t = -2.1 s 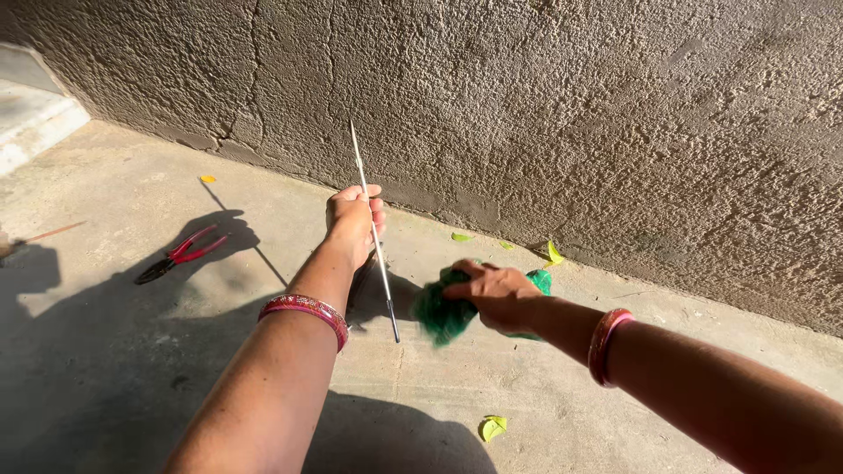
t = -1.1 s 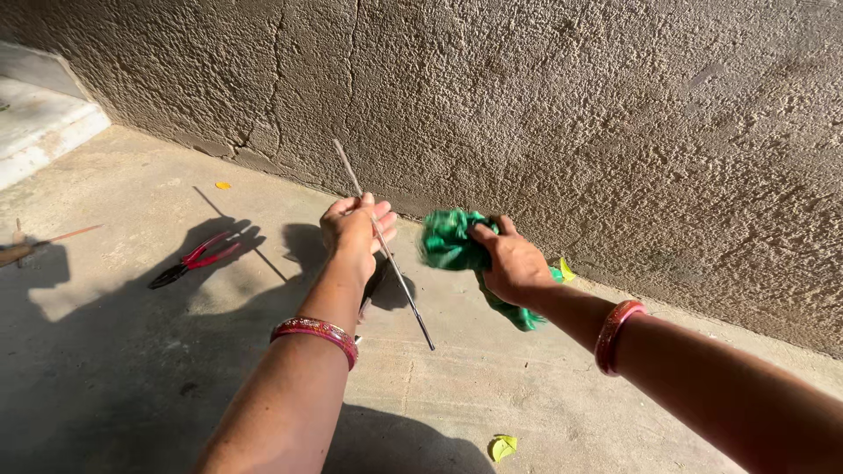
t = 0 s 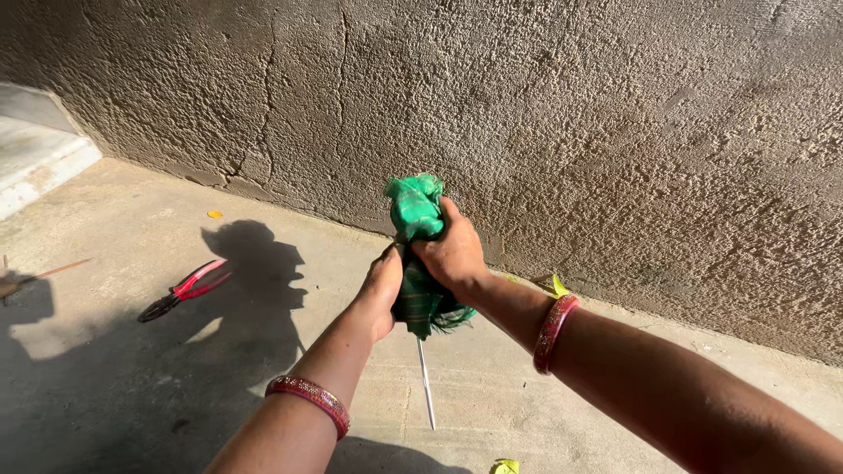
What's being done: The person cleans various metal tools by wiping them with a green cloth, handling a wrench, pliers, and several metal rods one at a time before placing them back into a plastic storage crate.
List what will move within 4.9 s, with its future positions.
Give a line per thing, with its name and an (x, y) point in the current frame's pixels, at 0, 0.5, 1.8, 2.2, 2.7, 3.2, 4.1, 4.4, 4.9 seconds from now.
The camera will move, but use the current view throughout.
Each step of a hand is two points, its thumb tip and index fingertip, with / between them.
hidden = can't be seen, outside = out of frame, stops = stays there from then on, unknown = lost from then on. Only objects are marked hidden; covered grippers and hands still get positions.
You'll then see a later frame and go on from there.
green cloth: (420, 250) (392, 276) (484, 389) (432, 343) (384, 356) (381, 283) (423, 302) (400, 301) (390, 271)
long thin metal rod: (418, 332) (410, 331) (436, 331) stops
shorter thin metal rod: hidden hidden (312, 383) (312, 383) (318, 396) (358, 326) (379, 271) (352, 227) (378, 247)
left hand: (402, 244)/(423, 255) (368, 258)/(370, 244) (409, 299)/(409, 289) (347, 357)/(334, 357) (334, 410)/(322, 397) (361, 270)/(374, 272) (385, 226)/(396, 224) (381, 193)/(379, 193) (401, 216)/(410, 209)
right hand: (412, 246)/(429, 202) (399, 282)/(405, 234) (479, 380)/(478, 340) (429, 338)/(428, 297) (378, 356)/(380, 310) (384, 300)/(379, 245) (433, 293)/(428, 249) (408, 300)/(391, 267) (416, 278)/(388, 251)

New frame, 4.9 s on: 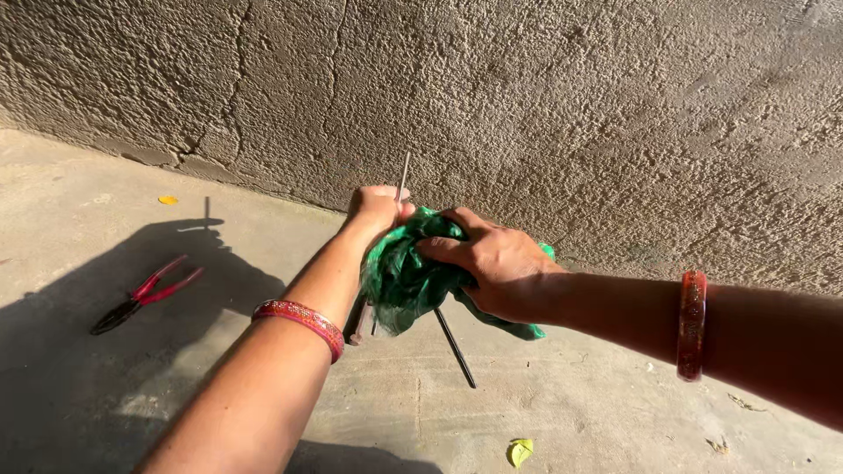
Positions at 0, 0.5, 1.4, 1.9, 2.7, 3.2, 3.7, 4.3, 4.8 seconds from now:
green cloth: (421, 270) (452, 234) (579, 318) (534, 278) (348, 267) (363, 313) (238, 248) (283, 293) (288, 304)
shorter thin metal rod: (393, 241) (381, 296) (374, 262) (463, 333) (486, 305) stops
red-handled pliers: (144, 296) (144, 296) (144, 296) (144, 296) (144, 296) (144, 296) (144, 296) (144, 296) (183, 280)
left hand: (402, 204)/(410, 196) (394, 250)/(408, 237) (338, 257)/(337, 253) (448, 307)/(446, 318) (336, 282)/(315, 244) (363, 326)/(336, 233) (240, 253)/(240, 213) (212, 291)/(198, 284) (194, 276)/(196, 271)
right hand: (449, 277)/(418, 249) (470, 229)/(448, 194) (570, 293)/(543, 283) (541, 267)/(522, 237) (354, 263)/(360, 236) (341, 267)/(334, 268) (206, 234)/(209, 205) (270, 280)/(287, 248) (275, 292)/(297, 256)

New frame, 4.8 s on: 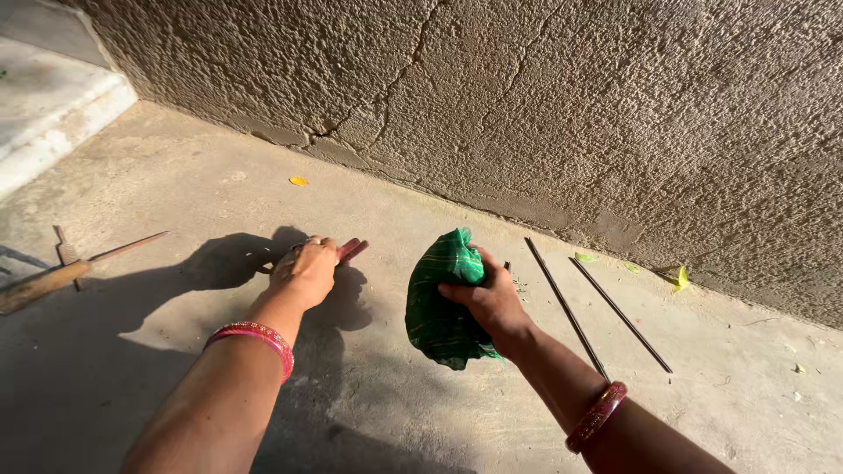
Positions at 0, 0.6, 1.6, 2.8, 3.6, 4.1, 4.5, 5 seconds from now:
green cloth: (448, 300) (456, 270) (442, 312) (463, 288) (451, 281) (425, 281) (461, 274) (495, 235)
red-handled pliers: (319, 263) (421, 217) (456, 242) (372, 192) (346, 202) (389, 213) (425, 235) (421, 222)
left hand: (326, 259)/(325, 254) (412, 196)/(422, 191) (458, 215)/(473, 207) (366, 151)/(372, 149) (323, 164)/(331, 165) (345, 180)/(353, 174) (394, 234)/(396, 230) (416, 221)/(413, 226)
right hand: (441, 288)/(450, 250) (456, 256)/(456, 215) (430, 286)/(423, 273) (475, 274)/(448, 232) (458, 299)/(409, 288) (417, 253)/(430, 226) (461, 221)/(448, 227) (489, 221)/(503, 182)

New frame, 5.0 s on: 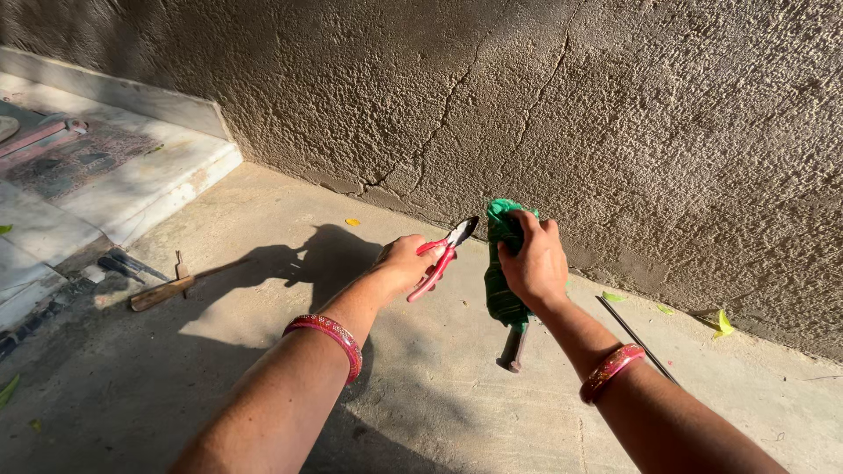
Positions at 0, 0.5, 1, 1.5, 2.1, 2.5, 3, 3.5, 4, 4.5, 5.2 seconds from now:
green cloth: (506, 263) (518, 259) (506, 263) (502, 268) (484, 272) (455, 301) (485, 292) (505, 268) (506, 283) (403, 393) (378, 370)
red-handled pliers: (443, 252) (447, 268) (438, 268) (438, 269) (446, 245) (456, 224) (444, 248) (441, 248) (438, 257) (469, 254) (577, 336)
left hand: (440, 251)/(439, 256) (446, 261)/(454, 269) (442, 263)/(436, 275) (445, 262)/(439, 273) (433, 229)/(441, 247) (434, 218)/(449, 243) (436, 241)/(431, 261) (433, 240)/(432, 252) (442, 262)/(431, 267) (470, 252)/(461, 266) (575, 346)/(570, 340)
right hand: (500, 251)/(512, 219) (509, 246)/(509, 211) (501, 266)/(478, 227) (500, 266)/(486, 228) (486, 267)/(493, 226) (459, 270)/(463, 232) (478, 265)/(467, 242) (507, 252)/(511, 222) (505, 270)/(490, 238) (424, 340)/(424, 327) (578, 336)/(566, 350)

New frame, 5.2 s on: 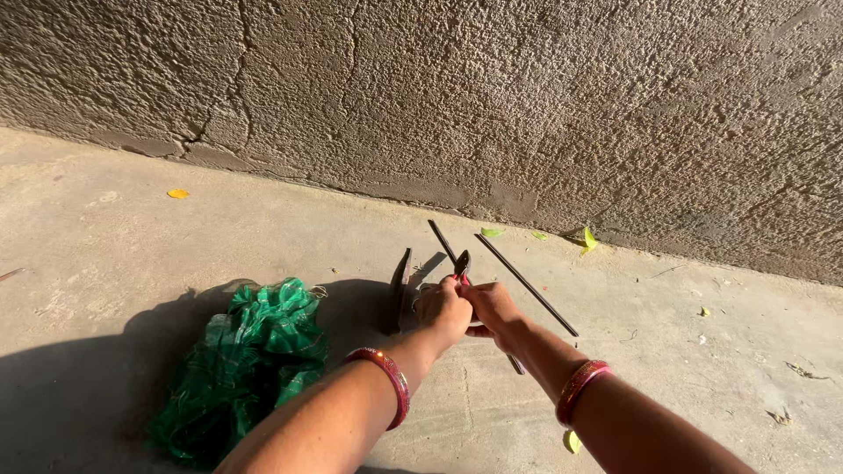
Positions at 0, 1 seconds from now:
left hand: (461, 291)/(457, 284) (465, 282)/(463, 264)
right hand: (461, 282)/(452, 298) (469, 258)/(463, 251)

